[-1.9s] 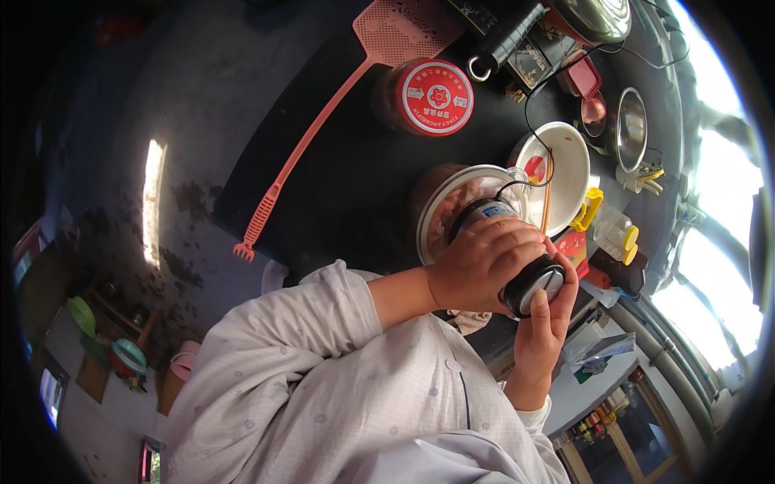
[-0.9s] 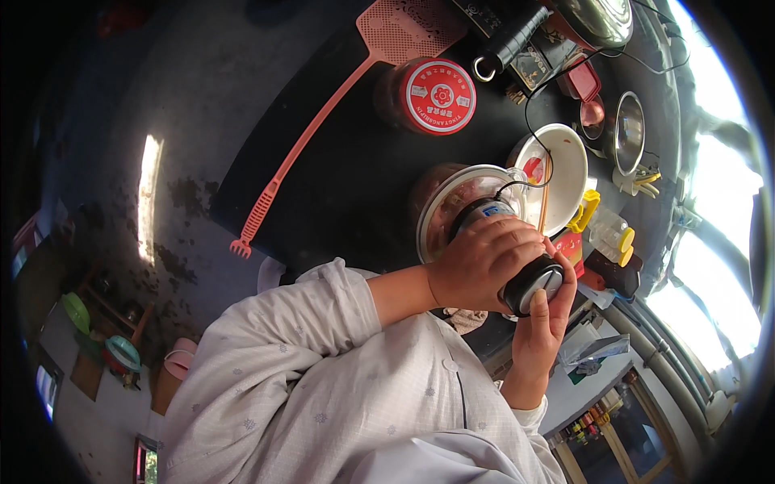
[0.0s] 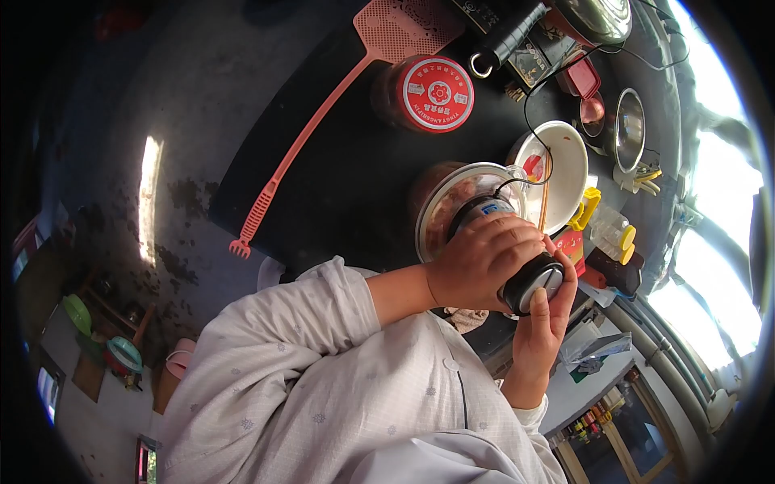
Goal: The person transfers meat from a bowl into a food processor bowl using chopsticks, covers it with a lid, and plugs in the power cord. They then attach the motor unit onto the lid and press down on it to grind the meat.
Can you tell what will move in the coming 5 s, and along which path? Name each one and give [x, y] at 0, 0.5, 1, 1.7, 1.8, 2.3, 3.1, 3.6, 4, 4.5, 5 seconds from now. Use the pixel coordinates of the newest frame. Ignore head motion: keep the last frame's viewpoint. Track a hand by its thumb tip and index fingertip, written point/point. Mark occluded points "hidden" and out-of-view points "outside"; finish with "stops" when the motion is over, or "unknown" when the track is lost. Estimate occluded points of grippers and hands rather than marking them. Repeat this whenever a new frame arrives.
black food processor motor unit: [507, 253] [507, 255] [509, 267] [514, 270] [513, 268] [505, 258] stops
left hand: [530, 299]/[544, 246] [529, 296]/[546, 244] [521, 299]/[544, 254] [517, 307]/[545, 251] stops

